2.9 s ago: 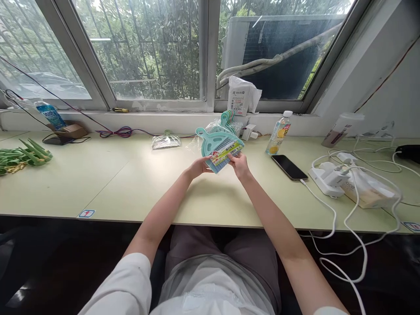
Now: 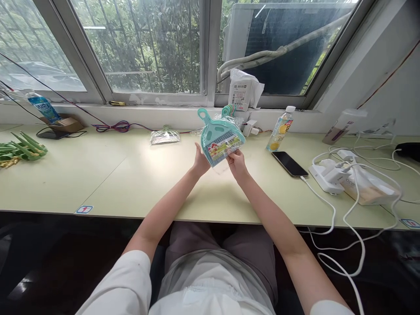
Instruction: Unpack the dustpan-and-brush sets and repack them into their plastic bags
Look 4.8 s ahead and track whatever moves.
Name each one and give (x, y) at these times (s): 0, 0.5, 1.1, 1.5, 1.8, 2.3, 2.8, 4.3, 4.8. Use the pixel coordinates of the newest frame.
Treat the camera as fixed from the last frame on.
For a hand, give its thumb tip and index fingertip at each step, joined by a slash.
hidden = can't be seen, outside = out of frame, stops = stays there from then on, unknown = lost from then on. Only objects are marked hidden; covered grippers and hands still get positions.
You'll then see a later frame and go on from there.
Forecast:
bagged teal dustpan-and-brush set: (220, 140) (220, 147) (214, 150) (217, 154) (219, 150) (219, 150) (217, 148) (167, 132) (165, 133)
left hand: (204, 140)/(219, 142) (214, 158)/(215, 151) (203, 156)/(204, 151) (210, 162)/(212, 158) (212, 158)/(213, 154) (208, 154)/(206, 152) (207, 153)/(201, 149) (167, 137)/(155, 133) (166, 141)/(149, 134)
right hand: (228, 149)/(229, 145) (227, 150)/(228, 152) (228, 156)/(226, 154) (230, 156)/(231, 154) (232, 153)/(236, 148) (232, 152)/(238, 148) (228, 155)/(234, 146) (215, 164)/(210, 163) (215, 165)/(210, 162)

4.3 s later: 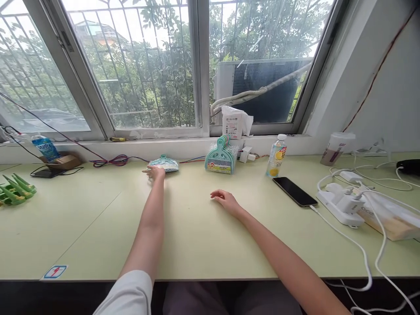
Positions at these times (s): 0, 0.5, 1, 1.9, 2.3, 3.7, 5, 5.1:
teal dustpan: (219, 156) (219, 156) (219, 156) (215, 177) (212, 180) (224, 181) (211, 189) (213, 192)
small teal hand brush: (219, 160) (219, 160) (219, 160) (216, 179) (213, 181) (226, 182) (212, 193) (214, 195)
colourful paper label: (219, 168) (219, 168) (219, 168) (220, 186) (218, 189) (233, 188) (254, 195) (253, 196)
clear plastic bag: (219, 159) (219, 159) (219, 159) (216, 180) (210, 183) (189, 173) (161, 195) (161, 195)
left hand: (165, 169)/(153, 165) (164, 173)/(147, 167) (203, 165)/(200, 157) (206, 181)/(203, 181) (204, 185)/(205, 184) (175, 181)/(182, 180) (196, 184)/(200, 186) (197, 185)/(199, 190)
right hand: (215, 198)/(210, 196) (216, 198)/(210, 195) (219, 196)/(212, 193) (221, 190)/(217, 194) (225, 187)/(226, 189) (234, 184)/(237, 179) (255, 186)/(261, 191) (257, 187)/(264, 190)

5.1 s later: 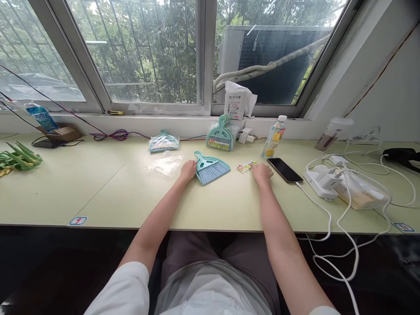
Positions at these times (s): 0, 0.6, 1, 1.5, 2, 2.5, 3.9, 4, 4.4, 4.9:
teal dustpan: (211, 167) (212, 167) (216, 171) (222, 180) (203, 178) (203, 173) (215, 174) (221, 182) (226, 183) (225, 181)
small teal hand brush: (212, 170) (213, 170) (217, 174) (223, 176) (227, 177) (232, 177) (232, 173) (228, 179) (229, 184) (227, 184)
left hand: (196, 161)/(198, 166) (183, 152)/(187, 159) (207, 167)/(205, 171) (211, 167)/(210, 171) (193, 164)/(194, 166) (193, 160)/(192, 163) (204, 169)/(201, 174) (212, 171)/(208, 176) (210, 170)/(216, 165) (211, 173)/(212, 174)
right hand: (252, 165)/(257, 169) (281, 162)/(270, 161) (216, 167)/(220, 167) (219, 170)/(221, 172) unknown

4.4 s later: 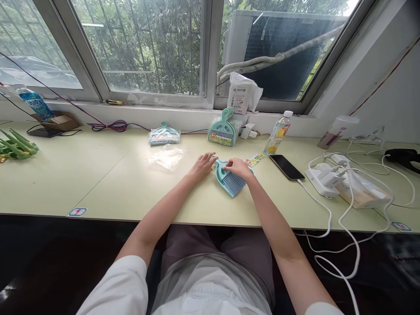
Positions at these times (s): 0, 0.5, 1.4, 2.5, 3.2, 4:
teal dustpan: (227, 178) (227, 176) (213, 154) (213, 152) (219, 151) (224, 155)
small teal hand brush: (230, 179) (228, 179) (215, 157) (213, 154) (220, 153) (225, 156)
colourful paper label: (255, 160) (255, 160) (256, 157) (219, 159) (226, 157) (233, 158)
clear plastic bag: (165, 157) (165, 157) (165, 157) (165, 157) (165, 157) (193, 154)
left hand: (211, 164)/(218, 160) (212, 167)/(213, 169) (209, 158)/(207, 152) (210, 162)/(207, 151) (191, 148)/(190, 145) (195, 164)/(195, 155)
right hand: (223, 168)/(227, 169) (219, 168)/(222, 169) (245, 161)/(248, 158) (222, 157)/(224, 153) (225, 157)/(228, 155) (233, 158)/(232, 155)

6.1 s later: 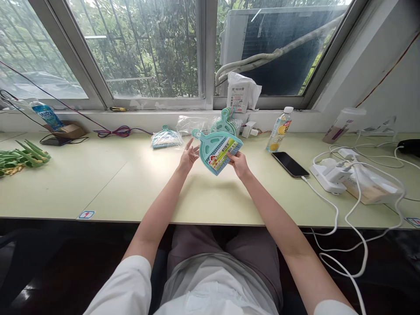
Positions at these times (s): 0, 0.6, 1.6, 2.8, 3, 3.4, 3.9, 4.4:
teal dustpan: (219, 150) (220, 151) (223, 141) (217, 150) stops
clear plastic bag: (195, 128) (211, 129) (217, 131) (206, 138) (204, 139) stops
left hand: (193, 145)/(193, 139) (209, 154)/(211, 151) (217, 155)/(207, 146) (216, 157)/(221, 151) (216, 158)/(221, 148) (213, 155)/(219, 145) (212, 157)/(220, 148) (211, 160)/(221, 148)

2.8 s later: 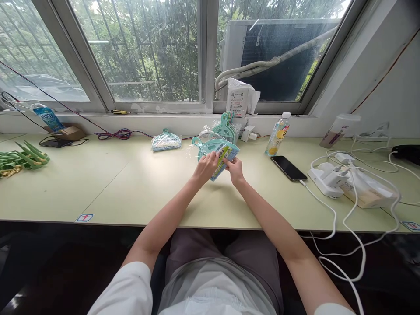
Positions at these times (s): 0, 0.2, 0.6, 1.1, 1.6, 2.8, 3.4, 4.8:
teal dustpan: (217, 154) (217, 154) (219, 154) (218, 153) (218, 154) (222, 148) (224, 146) (227, 144)
small teal hand brush: (219, 156) (219, 156) (220, 156) (219, 155) (219, 156) (223, 150) (225, 150) (228, 147)
colourful paper label: (223, 157) (223, 158) (223, 159) (221, 160) (221, 160) (227, 156) (227, 158) (231, 154)
clear plastic bag: (207, 142) (205, 143) (204, 142) (204, 143) (205, 144) (212, 138) (216, 139) (222, 143)
left hand: (216, 161)/(221, 154) (216, 161)/(221, 152) (213, 159)/(219, 149) (212, 160)/(220, 151) (211, 163)/(221, 152) (212, 151)/(201, 145) (221, 160)/(216, 155) (222, 159)/(223, 154)
right hand: (222, 157)/(224, 157) (223, 157)/(225, 156) (223, 157)/(224, 156) (222, 157)/(224, 156) (223, 157)/(225, 156) (230, 154)/(232, 153) (234, 153)/(235, 152) (233, 154)/(236, 151)

